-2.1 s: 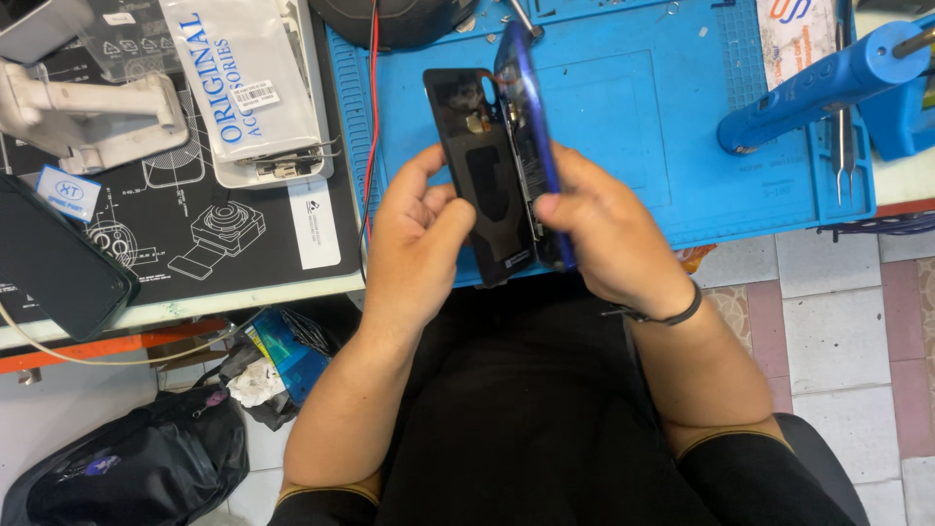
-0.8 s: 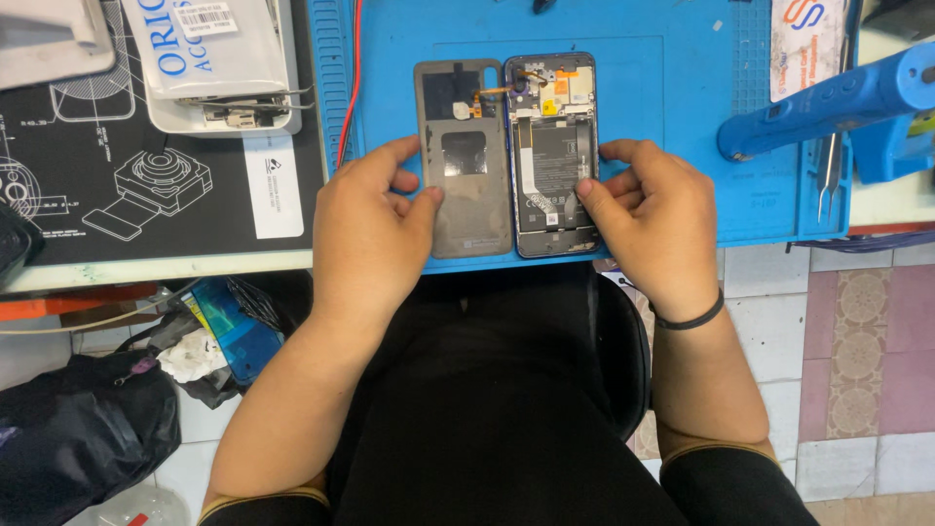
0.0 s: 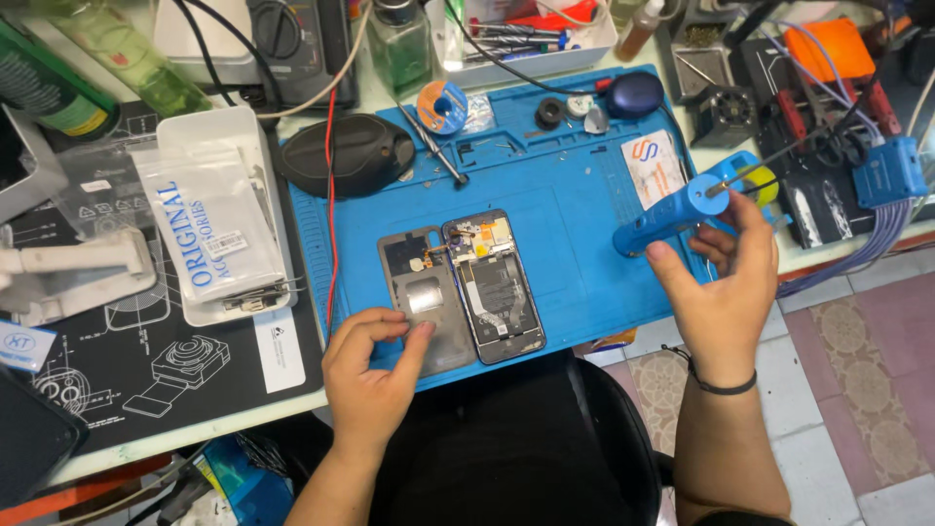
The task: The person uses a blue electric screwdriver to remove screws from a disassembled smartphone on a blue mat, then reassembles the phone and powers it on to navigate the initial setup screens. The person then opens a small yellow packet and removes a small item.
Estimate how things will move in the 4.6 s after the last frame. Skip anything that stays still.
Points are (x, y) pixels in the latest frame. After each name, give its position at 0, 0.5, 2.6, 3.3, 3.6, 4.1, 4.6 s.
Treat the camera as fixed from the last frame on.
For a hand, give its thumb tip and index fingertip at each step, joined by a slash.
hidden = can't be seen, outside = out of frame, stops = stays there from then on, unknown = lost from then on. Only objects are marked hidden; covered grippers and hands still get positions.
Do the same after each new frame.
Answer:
blue electric rotary tool: (672, 215) (579, 178) (90, 347) (90, 347) (90, 347) (90, 347) hidden
yellow glue tube: hidden hidden hidden (544, 415) (565, 462) (567, 448) (561, 451)
white glue tube cap: hidden hidden hidden (487, 455) outside hidden hidden
left hand: (427, 330)/(404, 331) (503, 284)/(483, 288) (451, 332)/(431, 339) (546, 446)/(529, 396) (536, 470)/(550, 421) (576, 494)/(579, 443) (579, 491)/(557, 409)
right hand: (655, 251)/(725, 202) (611, 194)/(605, 157) outside (579, 443)/(568, 354) (572, 420)/(553, 402) (560, 433)/(533, 401) (554, 430)/(541, 396)

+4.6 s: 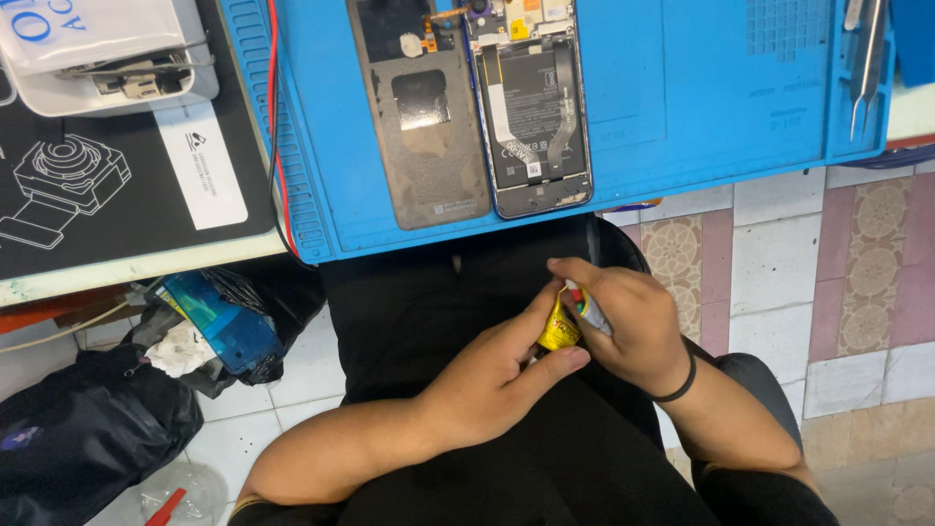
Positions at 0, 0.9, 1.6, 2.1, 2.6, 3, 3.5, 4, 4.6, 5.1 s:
yellow glue tube: (567, 319) (646, 325) (709, 266) (734, 234) (747, 219) (764, 224) (654, 263) (644, 402) (650, 449) (618, 348)
white glue tube cap: hidden (572, 335) (625, 271) (652, 234) (664, 215) (680, 214) (591, 272) (577, 349) (560, 439) (541, 362)
left hand: (580, 362)/(569, 275) (566, 347)/(560, 328) (508, 243)/(502, 187) (508, 236)/(495, 212) (563, 358)/(531, 336) (563, 221)/(590, 184) (578, 311)/(579, 253) (559, 403)/(555, 408) (562, 466)/(515, 466) (533, 389)/(534, 331)
right hand: (561, 295)/(554, 259) (627, 357)/(601, 304) (703, 288)/(675, 247) (727, 250)/(705, 226) (743, 235)/(714, 206) (760, 243)/(733, 217) (626, 280)/(617, 241) (607, 420)/(587, 371) (625, 460)/(588, 421) (598, 364)/(572, 325)

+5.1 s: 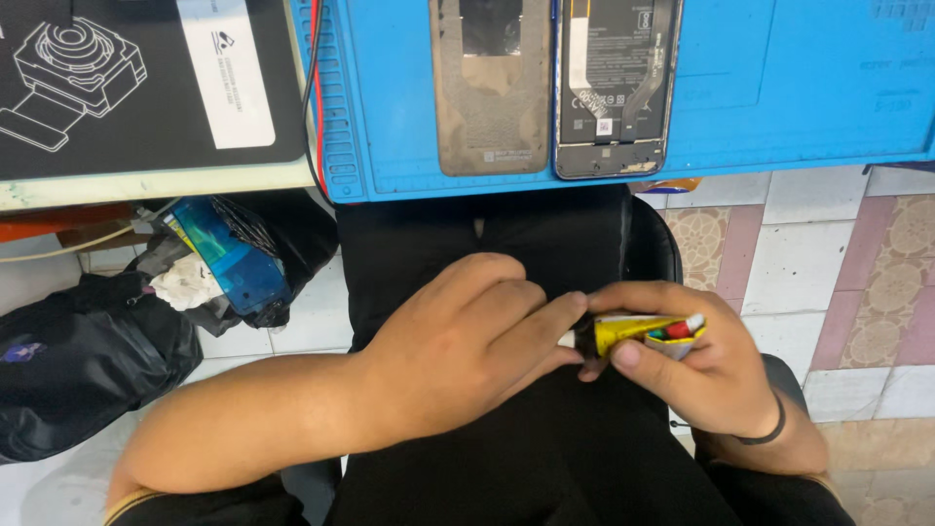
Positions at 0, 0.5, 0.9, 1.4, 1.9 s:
yellow glue tube: (643, 335) (608, 407) (621, 387) (618, 400) (920, 290)
white glue tube cap: (567, 339) hidden hidden hidden (408, 302)
left hand: (554, 366)/(564, 306) (543, 425)/(507, 424) (551, 407)/(512, 406) (546, 418)/(514, 417) (430, 317)/(413, 318)
right hand: (620, 348)/(596, 305) (610, 424)/(576, 416) (616, 409)/(600, 370) (600, 424)/(557, 361) (846, 317)/(833, 251)

